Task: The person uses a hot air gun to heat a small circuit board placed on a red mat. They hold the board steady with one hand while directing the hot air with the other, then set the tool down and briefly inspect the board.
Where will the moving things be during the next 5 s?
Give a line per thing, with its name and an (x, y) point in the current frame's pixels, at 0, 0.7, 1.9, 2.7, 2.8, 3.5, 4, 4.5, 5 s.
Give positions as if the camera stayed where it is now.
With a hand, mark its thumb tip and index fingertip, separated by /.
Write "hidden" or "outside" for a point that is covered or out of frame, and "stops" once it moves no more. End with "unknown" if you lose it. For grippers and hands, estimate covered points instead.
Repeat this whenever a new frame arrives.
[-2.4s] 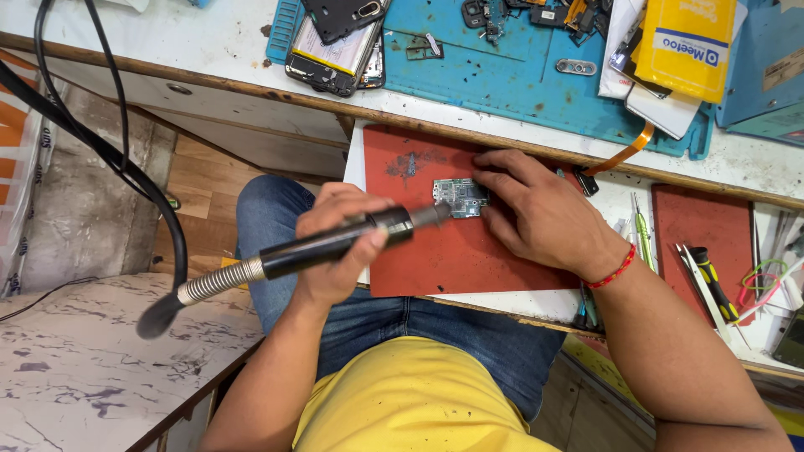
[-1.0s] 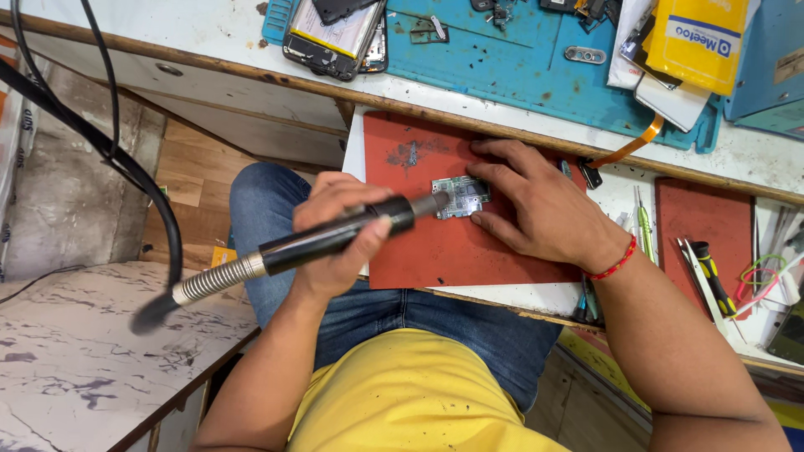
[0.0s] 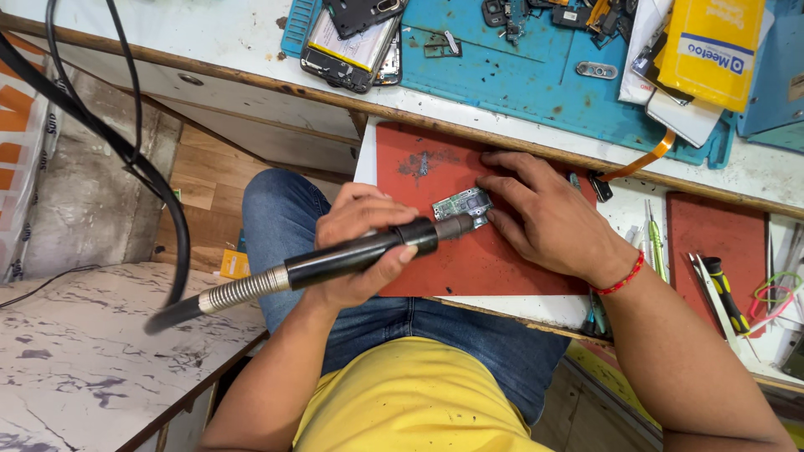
left hand: (411, 245)/(405, 212) (409, 241)/(401, 211) (400, 235)/(392, 205) (413, 252)/(406, 219) (405, 234)/(396, 204) (402, 232)/(393, 206) (403, 242)/(397, 214) (402, 245)/(397, 217) (413, 242)/(408, 215)
right hand: (491, 216)/(482, 181) (491, 216)/(482, 181) (491, 219)/(482, 182) (493, 216)/(485, 178) (495, 216)/(487, 178) (495, 233)/(481, 185) stops

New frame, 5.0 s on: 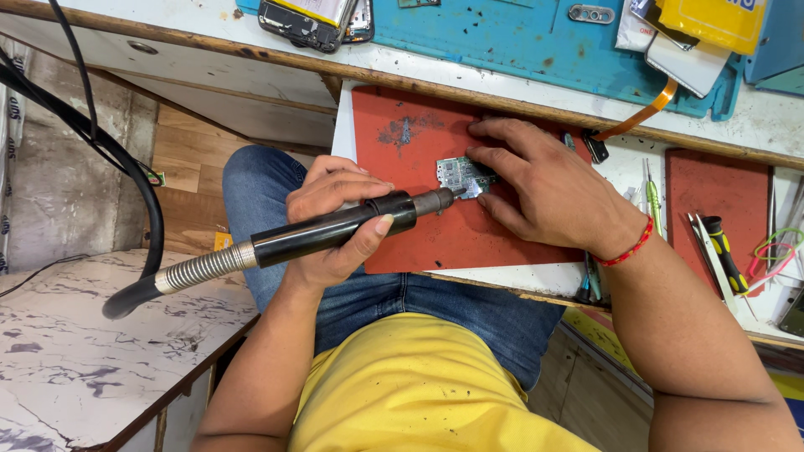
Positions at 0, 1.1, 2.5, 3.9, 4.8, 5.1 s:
black hot air gun: (315, 234) (312, 234) (313, 231) (287, 237) (282, 244) (291, 242)
left hand: (399, 215)/(392, 186) (396, 212)/(385, 179) (379, 219)/(376, 191) (363, 225)/(358, 199) (354, 217)/(348, 192) (359, 217)/(355, 191)

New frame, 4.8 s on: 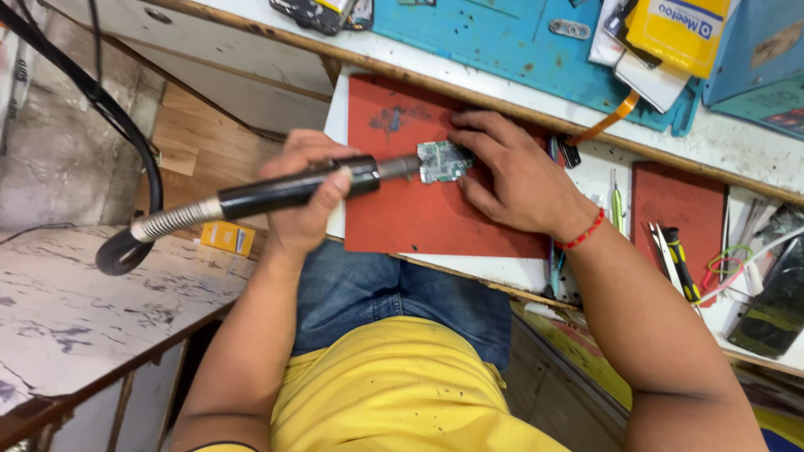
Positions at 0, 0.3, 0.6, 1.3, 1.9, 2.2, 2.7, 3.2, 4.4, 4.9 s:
black hot air gun: (284, 192) (292, 192) (287, 183) (301, 191) (313, 197) (317, 192) (298, 186) (298, 193) (302, 184) (301, 186)
left hand: (353, 174)/(350, 153) (358, 175)/(355, 154) (359, 160)/(352, 135) (375, 179)/(368, 149) (386, 187)/(381, 153) (391, 190)/(383, 154) (369, 176)/(366, 150) (365, 178)/(367, 156) (370, 171)/(366, 144) (374, 184)/(370, 156)
right hand: (464, 183)/(451, 133) (469, 180)/(454, 129) (476, 180)/(459, 128) (476, 177)/(465, 129) (470, 173)/(464, 136) (470, 174)/(464, 132) (479, 177)/(477, 138) (478, 186)/(462, 134) stops

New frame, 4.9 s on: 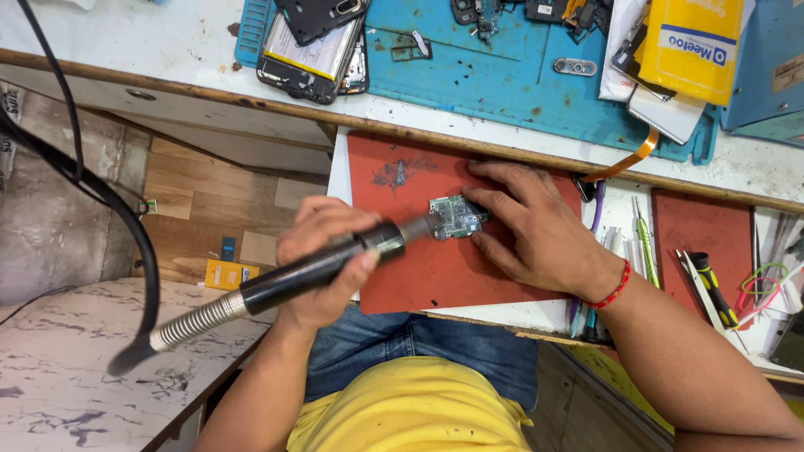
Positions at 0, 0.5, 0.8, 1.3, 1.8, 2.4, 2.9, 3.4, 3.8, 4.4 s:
black hot air gun: (306, 274) (317, 289) (324, 279) (331, 278) (333, 279) (318, 272) (318, 280) (323, 281) stops
left hand: (381, 263)/(374, 230) (393, 275)/(385, 238) (399, 267)/(387, 226) (406, 264)/(394, 227) (405, 267)/(396, 229) (393, 258)/(382, 222) (389, 256)/(379, 222) (394, 266)/(385, 230) stops
right hand: (481, 242)/(467, 192) (487, 228)/(468, 187) (482, 231)/(468, 191) (479, 227)/(471, 189) stops

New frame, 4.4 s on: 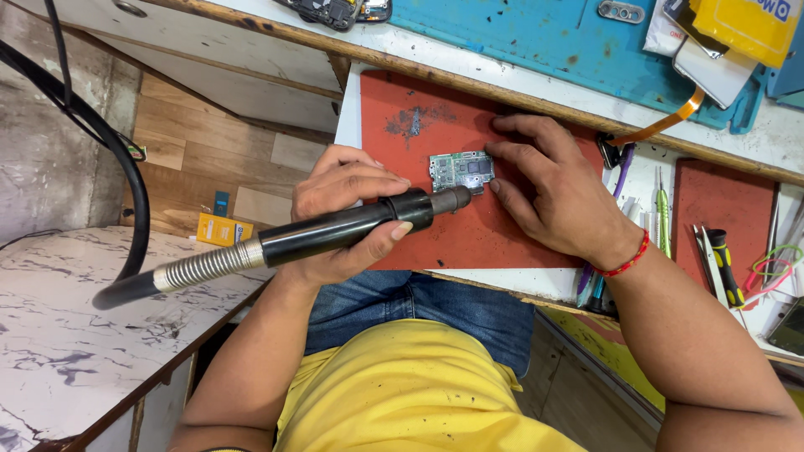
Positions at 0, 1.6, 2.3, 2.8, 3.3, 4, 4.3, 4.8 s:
black hot air gun: (328, 232) (329, 232) (324, 227) (323, 236) (310, 228) (320, 230) (312, 221) (304, 222)
left hand: (407, 228)/(400, 191) (408, 228)/(401, 191) (403, 215)/(395, 175) (399, 217)/(390, 182) (386, 212)/(379, 178) (391, 208)/(381, 175) (388, 206)/(380, 173) (385, 211)/(377, 174)

